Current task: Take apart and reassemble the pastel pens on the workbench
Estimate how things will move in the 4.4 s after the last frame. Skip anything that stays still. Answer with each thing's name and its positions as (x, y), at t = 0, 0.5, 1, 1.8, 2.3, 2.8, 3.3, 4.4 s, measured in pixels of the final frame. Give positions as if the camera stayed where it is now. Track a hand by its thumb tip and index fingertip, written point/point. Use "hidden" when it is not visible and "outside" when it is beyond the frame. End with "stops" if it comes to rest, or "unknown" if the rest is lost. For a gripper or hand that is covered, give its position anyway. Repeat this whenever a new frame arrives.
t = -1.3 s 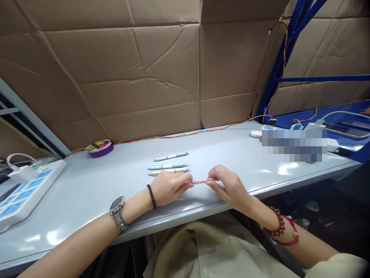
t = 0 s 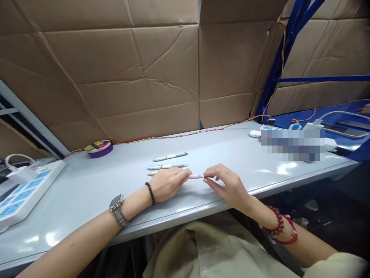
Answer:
pastel pink pen: (186, 177) (184, 176) (174, 158) (167, 162) (155, 161) stops
pastel green pen: (171, 156) (171, 156) (171, 156) (171, 156) (169, 157) (185, 161) (197, 179) (188, 180)
silver pen tip cone: (206, 177) (207, 176) (211, 171) (214, 166) stops
left hand: (186, 178)/(192, 177) (182, 178)/(198, 177) (172, 158)/(177, 152) (170, 159)/(171, 163) (164, 155)/(161, 158) (170, 159)/(173, 163) (191, 184)/(186, 173) (190, 180)/(186, 178)
right hand: (207, 180)/(205, 178) (208, 179)/(205, 177) (223, 163)/(232, 178) (219, 166)/(213, 165) (220, 162)/(214, 156) (224, 170)/(215, 167) (217, 174)/(224, 191) (204, 179)/(217, 191)

